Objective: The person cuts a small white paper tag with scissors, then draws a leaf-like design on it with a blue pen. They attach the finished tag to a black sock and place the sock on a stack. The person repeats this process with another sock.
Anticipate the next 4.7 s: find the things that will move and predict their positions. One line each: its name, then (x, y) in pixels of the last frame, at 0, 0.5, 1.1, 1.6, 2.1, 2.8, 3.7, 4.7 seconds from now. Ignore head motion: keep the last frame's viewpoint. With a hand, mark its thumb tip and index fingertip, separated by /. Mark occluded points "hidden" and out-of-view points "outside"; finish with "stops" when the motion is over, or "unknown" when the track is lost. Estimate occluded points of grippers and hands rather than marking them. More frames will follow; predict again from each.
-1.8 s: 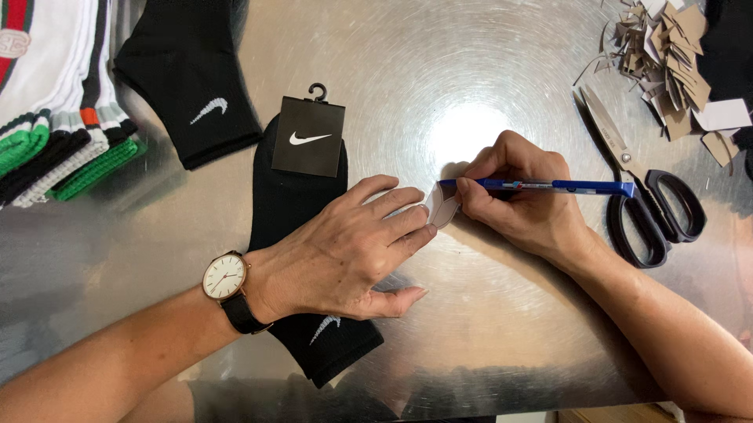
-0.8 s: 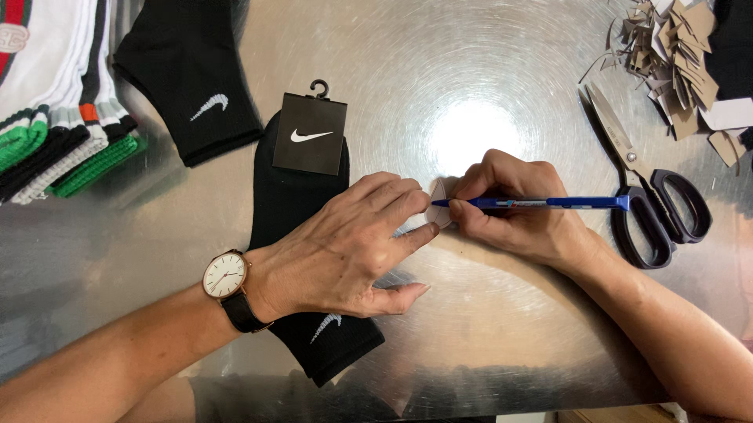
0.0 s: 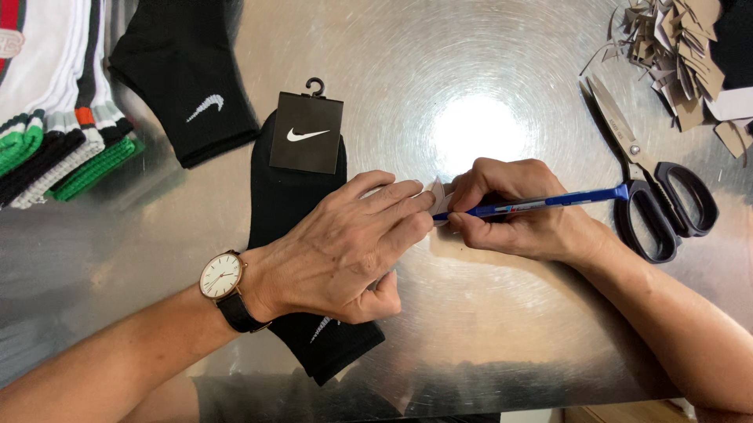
blue ballpoint pen: (531, 204) (572, 198) (559, 204) (553, 205) (554, 199) (557, 201) (559, 199) (559, 192)
small white leaf-shaped paper tag: (438, 202) (456, 215) (460, 206) (458, 207) (458, 207) (460, 207) (455, 202) (456, 201)
left hand: (378, 265)/(427, 216) (392, 279)/(451, 225) (396, 280)/(452, 224) (398, 278)/(450, 223) (397, 277)/(450, 225) (399, 277)/(452, 227) (396, 282)/(449, 221) (397, 278)/(447, 222)
right hand: (453, 225)/(471, 215) (491, 211)/(504, 204) (478, 221)/(496, 214) (474, 218)/(495, 212) (475, 204)/(492, 197) (478, 212)/(497, 203) (475, 220)/(494, 212) (478, 199)/(495, 192)

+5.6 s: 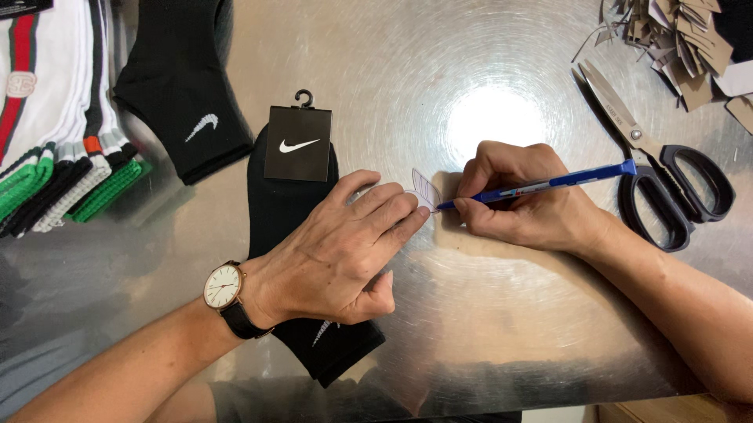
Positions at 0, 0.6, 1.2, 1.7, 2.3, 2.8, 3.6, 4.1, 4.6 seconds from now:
blue ballpoint pen: (535, 187) (533, 184) (534, 181) (547, 171) (536, 184) (531, 179) (528, 181) (531, 191) (523, 193)
small white leaf-shaped paper tag: (425, 194) (424, 193) (424, 193) (421, 193) (436, 214) (433, 213) stops
left hand: (373, 274)/(420, 212) (373, 270)/(419, 214) (375, 270)/(420, 213) (375, 276)/(424, 214) (375, 283)/(422, 235) (373, 282)/(417, 235) stops
right hand: (456, 210)/(476, 205) (455, 202)/(472, 196) (458, 192)/(474, 186) (468, 197)/(486, 196) (460, 210)/(475, 205) (458, 203)/(473, 199) (454, 202)/(471, 200) (455, 214)/(473, 210) (449, 217)/(464, 212)

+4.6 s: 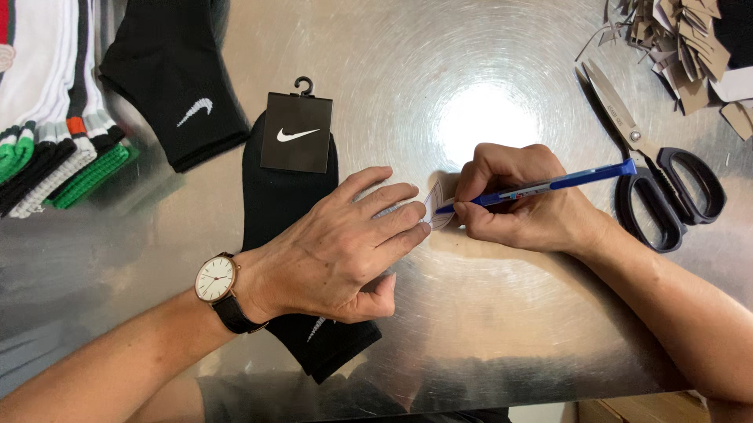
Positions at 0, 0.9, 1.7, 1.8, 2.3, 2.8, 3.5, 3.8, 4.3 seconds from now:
blue ballpoint pen: (535, 189) (532, 190) (529, 197) (526, 198) (522, 194) (518, 194) (502, 246) (490, 328) (618, 303)
small white leaf-shaped paper tag: (438, 208) (438, 211) (431, 203) (428, 204) (424, 208) (424, 212) (423, 278) (369, 270) (524, 361)
left hand: (378, 276)/(425, 229) (375, 275)/(425, 228) (374, 269)/(411, 230) (373, 271)/(409, 233) (369, 272)/(407, 236) (366, 274)/(403, 240) (358, 333)/(395, 296) (345, 297)/(371, 289) (437, 419)/(498, 383)
right hand: (459, 212)/(474, 207) (456, 207)/(473, 199) (451, 220)/(468, 216) (449, 222)/(468, 216) (445, 215)/(464, 209) (442, 211)/(459, 202) (464, 282)/(473, 262) (444, 375)/(448, 359) (540, 328)/(553, 320)

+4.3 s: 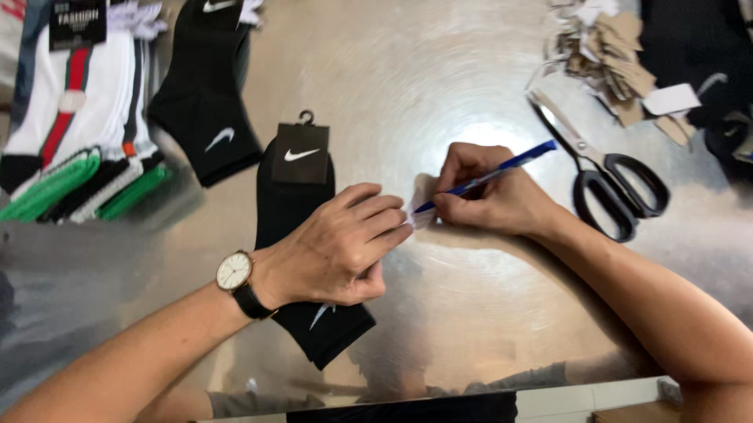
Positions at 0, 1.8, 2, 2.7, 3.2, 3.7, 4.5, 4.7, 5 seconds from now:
blue ballpoint pen: (485, 177) (441, 165) (474, 148) (492, 131) stops
small white leaf-shaped paper tag: (419, 215) hidden (412, 162) (408, 138) (404, 144) stops
left hand: (362, 263)/(401, 231) (406, 202)/(417, 165) (396, 224)/(402, 176) (402, 195)/(402, 157) (400, 202)/(404, 161) stops
right hand: (437, 203)/(447, 199) (419, 181)/(403, 171) (444, 162)/(442, 157) (453, 147)/(461, 140) (448, 150)/(456, 143) (448, 148)/(456, 142) (447, 144)/(455, 138) (447, 143)/(456, 138) (449, 151)/(459, 147)

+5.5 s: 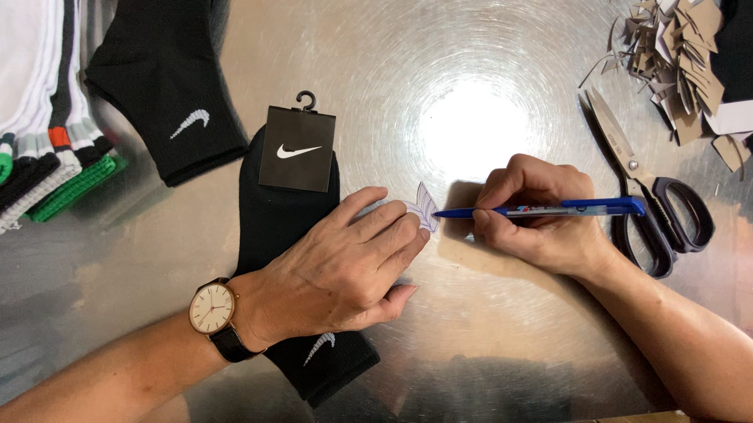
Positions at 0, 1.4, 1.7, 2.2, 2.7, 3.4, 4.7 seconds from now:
small white leaf-shaped paper tag: (422, 210) (423, 209) (426, 210) (425, 211) (427, 212) (429, 212) (438, 231)
left hand: (413, 293)/(422, 236) (413, 294)/(423, 233) (414, 297)/(420, 237) (414, 295)/(421, 236) (413, 298)/(424, 238) (414, 298)/(424, 237) (415, 311)/(421, 254)
right hand: (477, 220)/(492, 214) (480, 216)/(494, 211) (476, 218)/(491, 210) (474, 215)/(486, 208) (477, 214)/(490, 207) (481, 206)/(494, 202) (485, 225)/(503, 226)

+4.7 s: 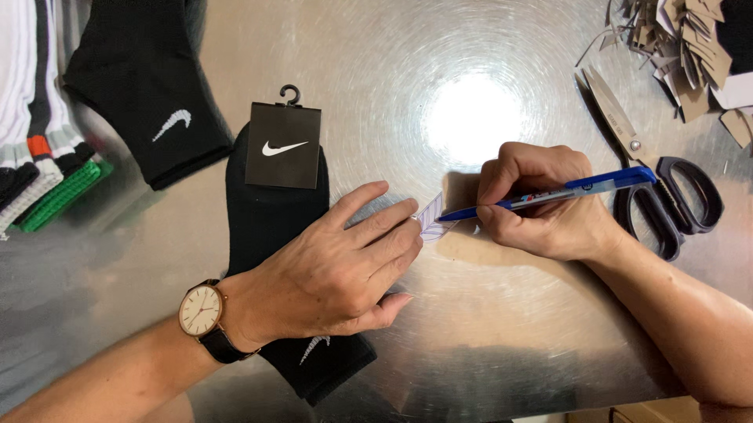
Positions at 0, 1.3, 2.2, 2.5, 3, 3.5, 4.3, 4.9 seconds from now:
blue ballpoint pen: (546, 196) (545, 195) (546, 198) (538, 214) (534, 212) (535, 209) (528, 228) (529, 226)
right hand: (482, 211)/(501, 211) (482, 203)/(495, 203) (484, 209)/(497, 209) (476, 228)/(492, 225) (471, 224)/(487, 221) (474, 217)/(489, 216) (465, 244)/(483, 237) (464, 238)/(481, 233)

